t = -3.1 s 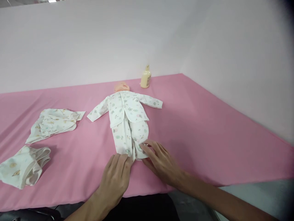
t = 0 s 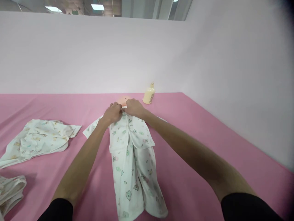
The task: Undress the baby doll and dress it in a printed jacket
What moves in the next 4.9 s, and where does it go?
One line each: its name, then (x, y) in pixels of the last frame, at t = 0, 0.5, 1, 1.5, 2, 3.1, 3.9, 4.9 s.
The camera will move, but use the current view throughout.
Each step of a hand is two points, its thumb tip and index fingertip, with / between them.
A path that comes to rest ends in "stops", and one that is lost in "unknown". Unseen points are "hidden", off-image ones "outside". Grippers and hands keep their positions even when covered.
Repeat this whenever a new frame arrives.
left hand: (120, 111)/(121, 112) (122, 112)/(123, 116) (123, 111)/(124, 113) (124, 110)/(126, 112) (123, 109)/(125, 111) (123, 112)/(124, 109) (124, 114)/(127, 115) (122, 113)/(124, 115)
right hand: (124, 109)/(127, 108) (125, 108)/(124, 108) (127, 110)/(128, 110) (130, 108)/(131, 110) (133, 109)/(135, 111) (129, 116)/(132, 117) (132, 116)/(134, 118) (133, 116)/(139, 115)

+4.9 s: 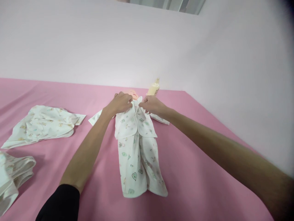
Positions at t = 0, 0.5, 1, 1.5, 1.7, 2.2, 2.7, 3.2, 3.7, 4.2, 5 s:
white printed baby jacket: (136, 121) (133, 122) (131, 123) (131, 124) (131, 124) (133, 124) (135, 123) (157, 112) (155, 118) stops
left hand: (128, 104)/(130, 106) (128, 105)/(130, 107) (128, 107)/(130, 108) (128, 114)/(129, 114) (128, 113)/(129, 114) (137, 115)/(134, 119) (134, 113)/(133, 118) (102, 102)/(101, 102) (117, 101)/(113, 96) (118, 95)/(116, 98) (108, 104)/(104, 106)
right hand: (140, 107)/(146, 107) (139, 117)/(140, 118) (137, 118)/(136, 119) (143, 119)/(139, 118) (143, 119)/(141, 120) (143, 117)/(146, 120) (143, 117)/(145, 119) (173, 104)/(174, 106) (155, 106)/(160, 106) (149, 101)/(151, 104) (160, 109)/(166, 113)

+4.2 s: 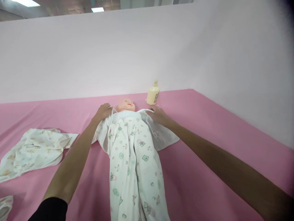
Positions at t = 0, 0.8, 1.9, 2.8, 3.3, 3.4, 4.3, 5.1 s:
white printed baby jacket: (157, 131) (158, 130) (157, 128) (157, 131) (105, 140) (105, 140) (109, 141) (105, 143)
baby doll: (130, 139) (130, 139) (130, 139) (130, 139) (129, 142) (130, 142) (136, 138) (137, 138)
left hand: (112, 108)/(110, 111) (99, 121)/(97, 123) (74, 141)/(69, 145) (75, 136)/(73, 138) (99, 122)/(101, 125) (99, 122)/(101, 127) (90, 133)/(89, 135) (99, 135)/(97, 132)
right hand: (147, 111)/(149, 113) (162, 119)/(169, 123) (183, 122)/(187, 124) (176, 126)/(180, 128) (123, 121)/(124, 118) (111, 123)/(110, 119) (113, 122)/(112, 118) (109, 127)/(108, 121)

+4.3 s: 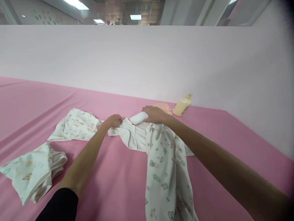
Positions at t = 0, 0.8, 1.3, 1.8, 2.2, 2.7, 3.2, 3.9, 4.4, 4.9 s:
white printed baby jacket: (136, 135) (135, 136) (135, 136) (130, 136) (129, 134) (129, 134) (132, 134) (188, 137) (190, 137) (196, 136)
baby doll: (163, 140) (163, 141) (163, 141) (163, 141) (162, 140) (162, 141) (161, 140) (159, 137) (154, 137) (149, 134)
left hand: (120, 123)/(119, 124) (132, 126)/(129, 124) (127, 127)/(118, 123) (116, 129)/(112, 126) (114, 128)/(109, 125) (115, 128)/(111, 126) (125, 115)/(124, 117) (134, 111)/(130, 111) (185, 127)/(181, 129) (178, 129)/(179, 125)
right hand: (145, 119)/(144, 116) (139, 123)/(139, 117) (136, 124)/(134, 120) (135, 124)/(135, 120) (138, 122)/(136, 118) (135, 119)/(134, 114) (130, 119)/(130, 113) (206, 131)/(211, 133) (210, 137)/(220, 143) (216, 132)/(221, 135)

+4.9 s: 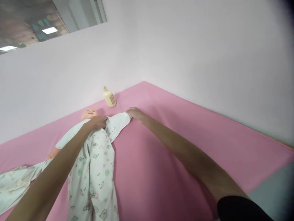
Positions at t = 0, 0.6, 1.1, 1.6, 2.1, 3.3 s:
left hand: (105, 127)/(109, 122) (105, 124)/(107, 118) (105, 126)/(106, 123) (103, 124)/(104, 121) (103, 123)/(102, 123) (106, 126)/(109, 123)
right hand: (126, 113)/(127, 114) (126, 109)/(125, 109) (119, 112)/(118, 113) (120, 111)/(119, 115) (129, 107)/(132, 112) unknown

